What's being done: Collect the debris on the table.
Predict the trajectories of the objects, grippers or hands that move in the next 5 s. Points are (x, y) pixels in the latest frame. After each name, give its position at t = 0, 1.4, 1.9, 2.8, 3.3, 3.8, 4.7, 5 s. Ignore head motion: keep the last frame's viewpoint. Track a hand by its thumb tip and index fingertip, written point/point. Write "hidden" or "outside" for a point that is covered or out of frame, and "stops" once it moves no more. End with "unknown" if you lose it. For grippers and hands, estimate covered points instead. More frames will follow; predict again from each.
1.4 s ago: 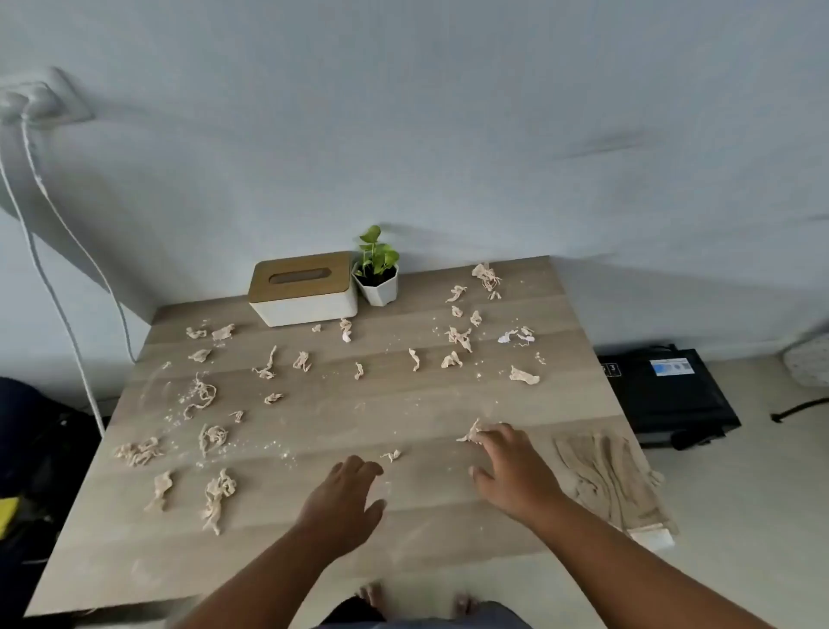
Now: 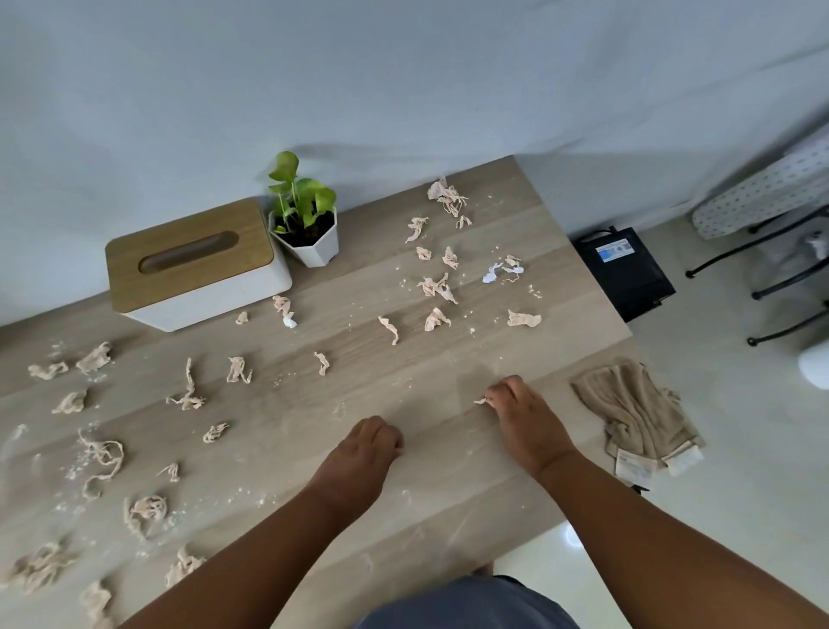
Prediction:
thin beige string scrap: (482, 401) (483, 432) (499, 401) hidden hidden hidden hidden hidden
left hand: (395, 446)/(393, 450) (363, 421)/(394, 395) (389, 414)/(395, 421) (403, 345)/(383, 319) (400, 335)/(385, 335) (394, 327)/(387, 330) (406, 348)/(428, 335) (404, 356)/(429, 334)
right hand: (500, 409)/(493, 403) (482, 429)/(502, 436) (502, 398)/(513, 401) (519, 323)/(525, 312) (519, 316)/(525, 316) (531, 311)/(537, 312) (539, 333)/(517, 323) (540, 335)/(515, 318)

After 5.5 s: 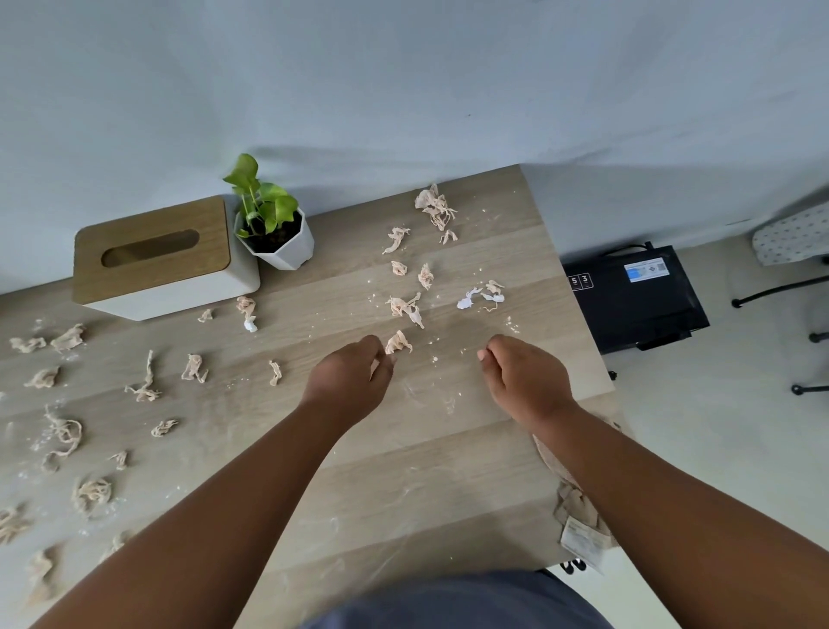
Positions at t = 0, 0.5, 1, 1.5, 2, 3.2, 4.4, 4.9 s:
left hand: (389, 353)/(377, 361) (403, 345)/(387, 331) (405, 348)/(392, 342) (392, 352)/(391, 341) (384, 331)/(384, 337) (415, 317)/(400, 314) (402, 282)/(395, 265) (405, 279)/(396, 268)
right hand: (487, 350)/(498, 364) (483, 320)/(502, 297) (486, 297)/(501, 291) (505, 292)/(505, 293) (484, 297)/(487, 295) (464, 301)/(475, 303) (426, 280)/(435, 265) (427, 277)/(435, 273)

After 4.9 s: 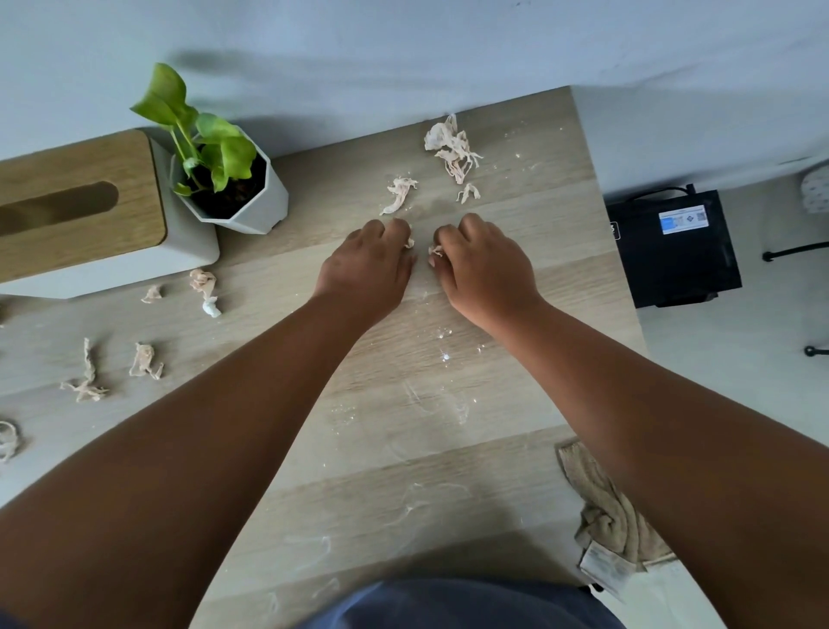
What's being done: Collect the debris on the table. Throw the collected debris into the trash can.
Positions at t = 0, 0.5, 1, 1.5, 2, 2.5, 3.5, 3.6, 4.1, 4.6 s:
curled beige string clump: (399, 195) (399, 195) (399, 195) (399, 195) (404, 186) (410, 193) hidden hidden (359, 426) (303, 479)
large beige string clump: (452, 147) (452, 147) (452, 147) (452, 147) (452, 147) (436, 155) (441, 241) (447, 261) (438, 398) (441, 492)
left hand: (411, 253)/(398, 236) (403, 263)/(395, 254) (400, 255)/(399, 261) (409, 226)/(392, 221) (407, 195)/(390, 171) (406, 185)/(392, 178) (377, 260)/(386, 248) (353, 295)/(370, 280) (369, 415)/(352, 425) (320, 465)/(326, 481)
right hand: (439, 252)/(449, 245) (451, 245)/(459, 238) (485, 229)/(477, 216) (475, 200)/(486, 180) (452, 205)/(482, 129) (425, 178)/(450, 132) (441, 237)/(451, 234) (446, 256)/(455, 261) (418, 395)/(445, 406) (418, 467)/(429, 502)

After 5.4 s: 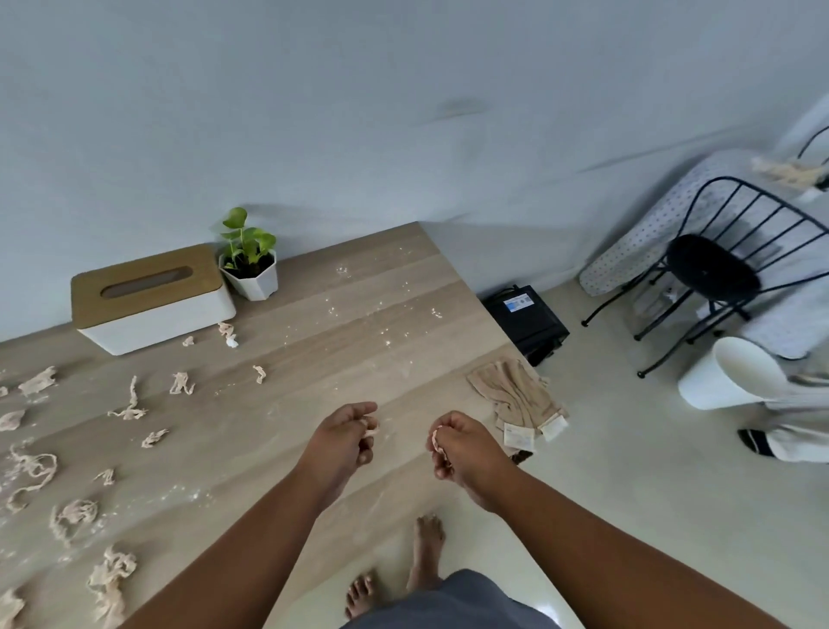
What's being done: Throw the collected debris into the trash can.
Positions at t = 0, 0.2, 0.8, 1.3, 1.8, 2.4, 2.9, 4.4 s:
curled beige string clump: (368, 433) (387, 437) (516, 434) (614, 460) (638, 443) (621, 399) (609, 370) (513, 411)
large beige string clump: (438, 442) (459, 440) (613, 462) (686, 478) (697, 474) (702, 403) (639, 368) (535, 409)
left hand: (362, 429)/(376, 413) (384, 424)/(397, 409) (518, 421)/(541, 420) (605, 450)/(621, 446) (626, 439)/(649, 439) (613, 378)/(633, 372) (603, 373)/(606, 363) (511, 411)/(504, 410)
right hand: (442, 445)/(431, 440) (465, 449)/(456, 438) (602, 457)/(613, 456) (683, 475)/(676, 467) (692, 468)/(686, 460) (695, 401)/(695, 395) (635, 367)/(634, 361) (535, 406)/(535, 403)

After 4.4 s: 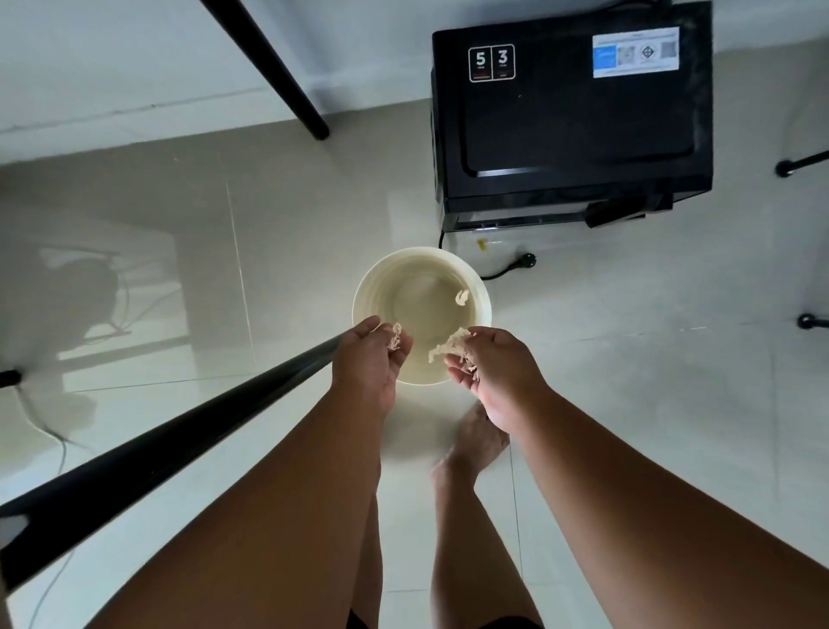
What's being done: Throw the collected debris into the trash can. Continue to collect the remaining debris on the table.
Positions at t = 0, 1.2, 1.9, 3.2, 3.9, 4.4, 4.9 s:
large beige string clump: (455, 349) (442, 323) hidden hidden hidden hidden hidden
left hand: (397, 332)/(386, 321) (407, 344)/(405, 326) unknown
right hand: (459, 341)/(460, 337) (506, 358)/(492, 350) unknown

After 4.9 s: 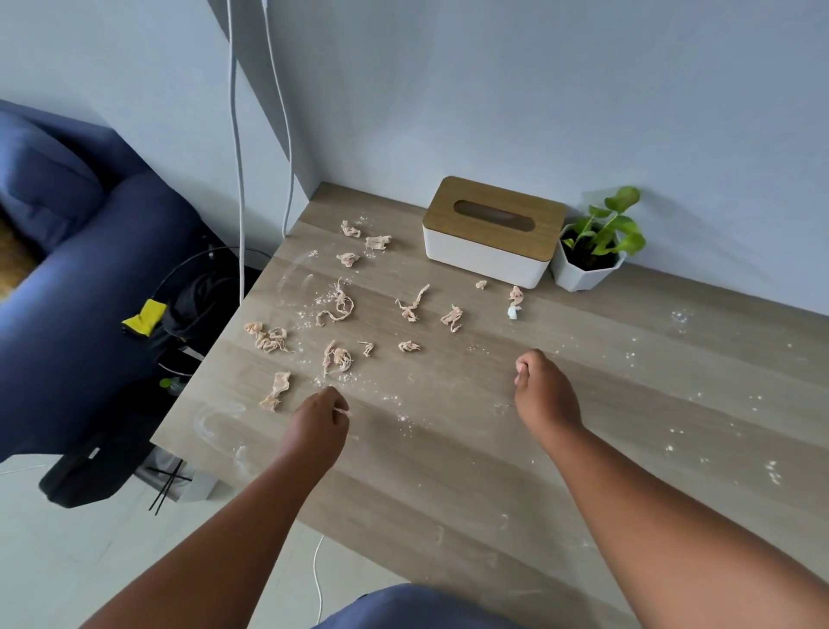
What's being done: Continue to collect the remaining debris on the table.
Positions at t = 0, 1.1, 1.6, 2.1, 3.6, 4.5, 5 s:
left hand: (333, 415)/(343, 414) (382, 361)/(390, 371) (376, 332)/(390, 335) (418, 354)/(402, 304) (425, 311)/(416, 314) (441, 312)/(430, 315) (464, 322)/(447, 303)
right hand: (530, 372)/(521, 374) (553, 394)/(538, 396) (554, 390)/(532, 370) (493, 344)/(526, 330) (531, 336)/(524, 325) (509, 327)/(496, 302) (482, 285)/(489, 284)

